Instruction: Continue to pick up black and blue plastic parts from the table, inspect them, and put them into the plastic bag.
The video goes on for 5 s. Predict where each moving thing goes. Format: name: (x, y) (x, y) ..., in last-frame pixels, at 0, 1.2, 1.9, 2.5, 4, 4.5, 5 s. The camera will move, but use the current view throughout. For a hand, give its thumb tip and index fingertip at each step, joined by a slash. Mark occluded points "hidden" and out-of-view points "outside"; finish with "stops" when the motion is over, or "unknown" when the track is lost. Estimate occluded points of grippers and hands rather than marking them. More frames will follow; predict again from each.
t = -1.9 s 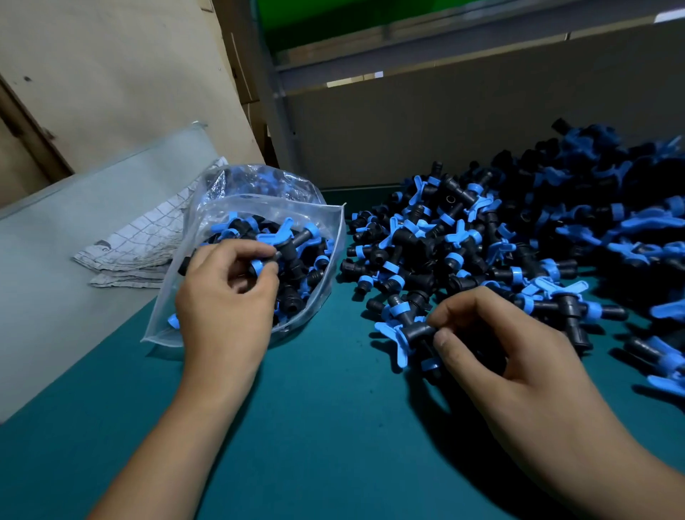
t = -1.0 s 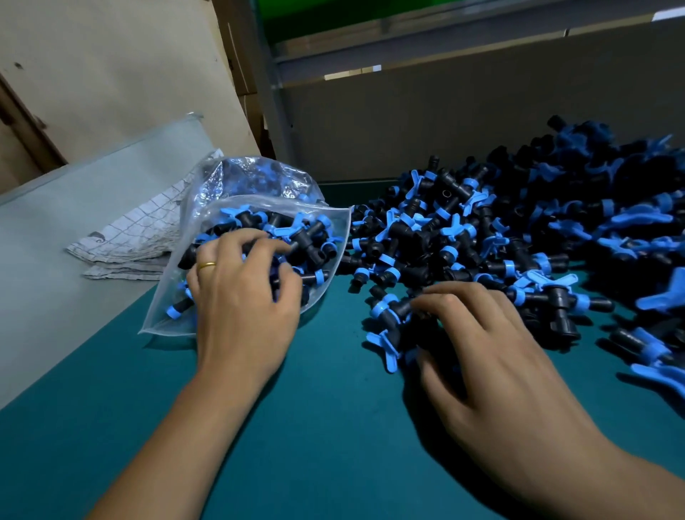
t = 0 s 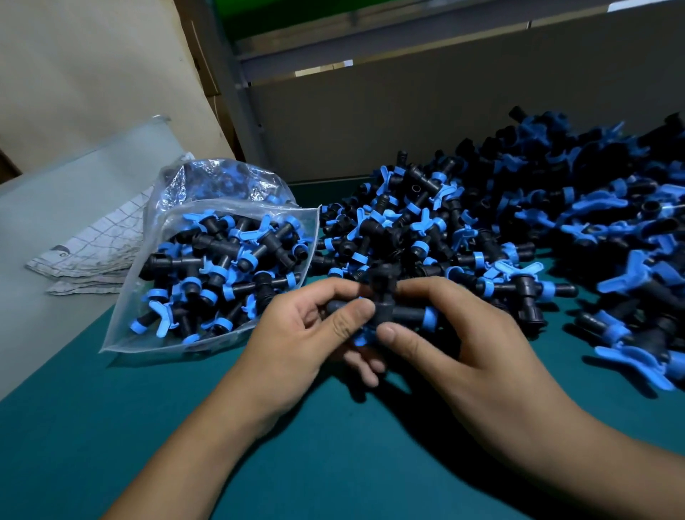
black and blue plastic valve: (383, 311) (208, 207) (219, 233) (223, 242) stops
black and blue plastic valve: hidden (395, 312) (395, 312) (378, 334) (375, 292) (382, 296) (117, 233)
left hand: (369, 303)/(377, 310) (176, 213)/(169, 230) (224, 246)/(203, 224) (332, 279)/(331, 280) (335, 275)/(339, 294) (345, 289)/(349, 282) (135, 209)/(133, 223)
right hand: (386, 329)/(387, 300) (411, 314)/(415, 289) (414, 314)/(415, 288) (392, 358)/(403, 345) (420, 293)/(418, 314) (417, 300)/(419, 294) (406, 314)/(408, 294)

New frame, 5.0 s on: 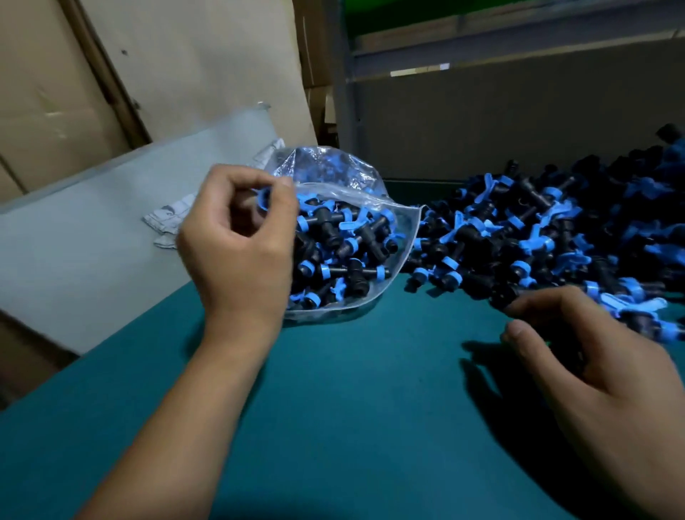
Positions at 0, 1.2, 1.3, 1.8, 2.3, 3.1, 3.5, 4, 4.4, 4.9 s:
black and blue plastic valve: (265, 201) (336, 231) (336, 231) hidden hidden hidden hidden hidden hidden hidden
black and blue plastic valve: hidden hidden hidden (548, 328) (551, 317) (551, 315) (527, 313) (508, 301) (505, 300) (473, 294)
left hand: (279, 182)/(277, 194) (303, 237)/(294, 243) (299, 236)/(297, 242) (427, 297)/(429, 302) (435, 318)/(429, 321) (379, 266)/(388, 252) (458, 323)/(464, 302) (481, 328)/(479, 299) (475, 326)/(480, 301) (442, 286)/(447, 277)
right hand: (511, 328)/(514, 308) (528, 334)/(529, 316) (533, 340)/(540, 316) (525, 352)/(548, 309) (535, 346)/(561, 306) (535, 338)/(568, 301) (518, 337)/(538, 287) (523, 321)/(539, 279) (524, 323)/(542, 297) (527, 316)/(522, 302)

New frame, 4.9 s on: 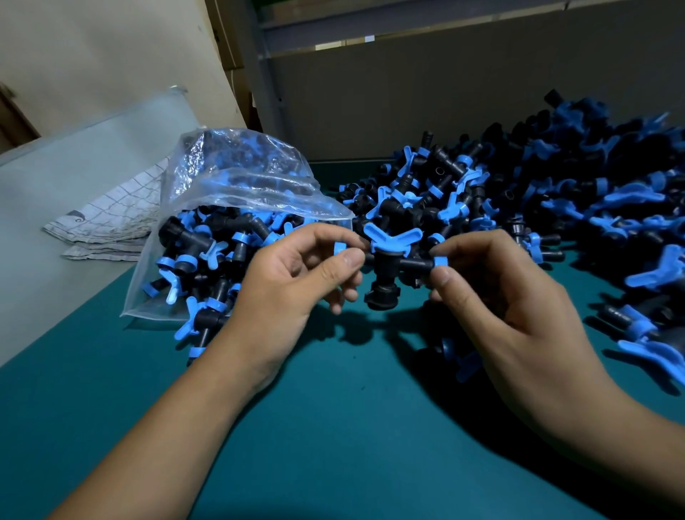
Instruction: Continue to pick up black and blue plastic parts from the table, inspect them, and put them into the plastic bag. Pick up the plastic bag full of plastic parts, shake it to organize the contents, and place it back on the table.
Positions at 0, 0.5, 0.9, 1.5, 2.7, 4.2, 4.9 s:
clear plastic bag of parts: (238, 220) (238, 220) (238, 220) (238, 220) (238, 220) (147, 133) (132, 88)
black and blue plastic valve: (387, 265) (395, 264) (333, 248) (233, 223) hidden hidden hidden
left hand: (357, 260)/(364, 251) (361, 281)/(361, 262) (299, 229)/(300, 228) (209, 216)/(206, 220) (134, 267)/(151, 258) (193, 17)/(165, 15) outside
right hand: (436, 278)/(432, 266) (444, 295)/(444, 288) (413, 309)/(417, 279) (427, 304)/(419, 284) (416, 311)/(403, 286) outside outside

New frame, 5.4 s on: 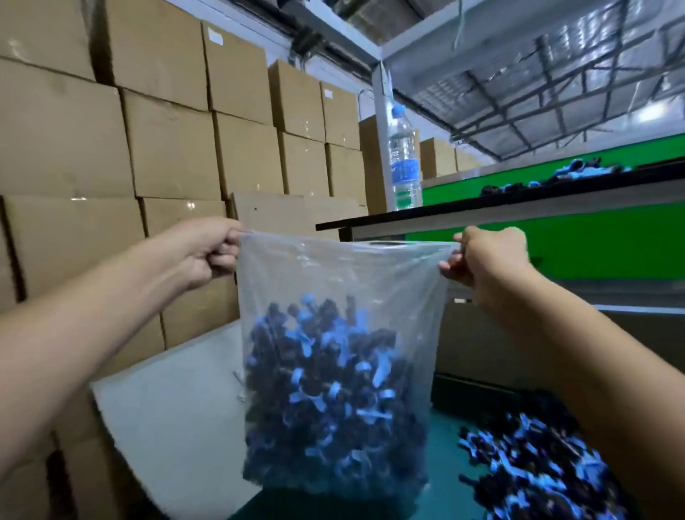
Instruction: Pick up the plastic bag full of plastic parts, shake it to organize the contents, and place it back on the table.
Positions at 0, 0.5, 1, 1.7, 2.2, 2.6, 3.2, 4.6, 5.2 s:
clear plastic bag of parts: (337, 370) (319, 515) (311, 489) (319, 461) (341, 395) (365, 380) (368, 464) (373, 438) (377, 442)
left hand: (239, 236)/(253, 231) (205, 376)/(216, 379) (212, 338)/(227, 347) (211, 335)/(233, 333) (255, 277)/(270, 267) (285, 357)/(293, 348) outside (302, 496)/(304, 486) (325, 444)/(322, 454)
right hand: (461, 240)/(452, 236) (431, 388)/(430, 407) (428, 346)/(424, 350) (425, 341)/(422, 347) (405, 269)/(406, 276) (441, 358)/(426, 352) outside (423, 513)/(455, 472) outside

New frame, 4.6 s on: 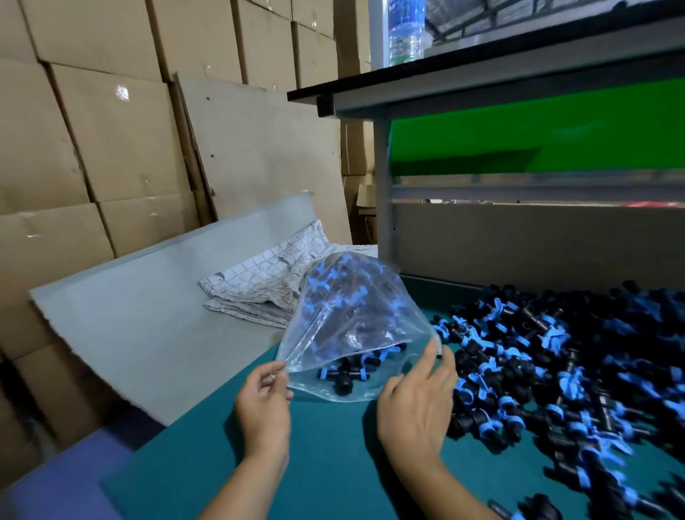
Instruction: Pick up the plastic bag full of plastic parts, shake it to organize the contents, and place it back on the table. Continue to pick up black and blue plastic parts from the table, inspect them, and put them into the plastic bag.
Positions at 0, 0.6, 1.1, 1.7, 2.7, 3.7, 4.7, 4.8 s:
clear plastic bag of parts: (353, 324) (357, 327) (365, 335) stops
black and blue plastic valve: hidden hidden hidden (529, 475) (500, 416) (363, 354) hidden hidden
black and blue plastic valve: hidden hidden hidden hidden (511, 480) (502, 475) (526, 424) (524, 425)
left hand: (281, 375)/(283, 366) (305, 327)/(302, 335) (313, 303)/(308, 306) (473, 400)/(479, 407) (494, 397)/(494, 380) (338, 337)/(344, 346) (509, 436)/(510, 432) (502, 428)/(503, 427)
right hand: (403, 382)/(436, 346) (353, 468)/(364, 439) (403, 445)/(395, 436) (511, 465)/(505, 459) (539, 458)/(533, 429) (498, 481)/(507, 451) (537, 440)/(513, 446) (520, 445)/(501, 459)

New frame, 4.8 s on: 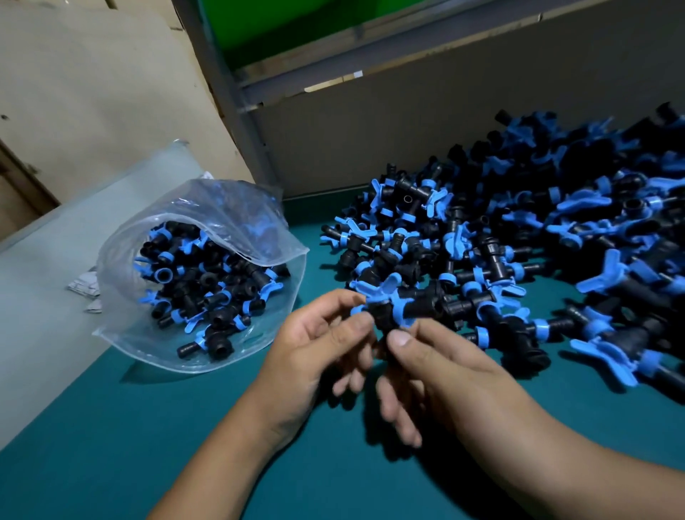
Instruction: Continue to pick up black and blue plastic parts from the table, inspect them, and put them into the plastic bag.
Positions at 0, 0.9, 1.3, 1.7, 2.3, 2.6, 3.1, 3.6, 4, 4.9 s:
black and blue plastic valve: (391, 307) (369, 313) (234, 308) (225, 301) hidden hidden hidden hidden hidden hidden
black and blue plastic valve: hidden hidden hidden hidden hidden hidden (395, 325) (399, 326) (397, 309) (396, 318)
left hand: (368, 322)/(375, 319) (331, 282)/(334, 312) (206, 271)/(211, 293) (178, 276)/(184, 284) (245, 297)/(244, 270) (243, 287)/(269, 284) (327, 315)/(355, 316) (356, 345)/(375, 286) (371, 321)/(378, 299) (386, 333)/(377, 306)
right hand: (387, 335)/(377, 359) (412, 320)/(417, 327) (402, 359)/(401, 339) (395, 366)/(393, 345) (418, 376)/(423, 316) (408, 380)/(407, 313) (402, 369)/(414, 357) (409, 334)/(404, 322) (433, 299)/(418, 297) (411, 310)/(414, 313)

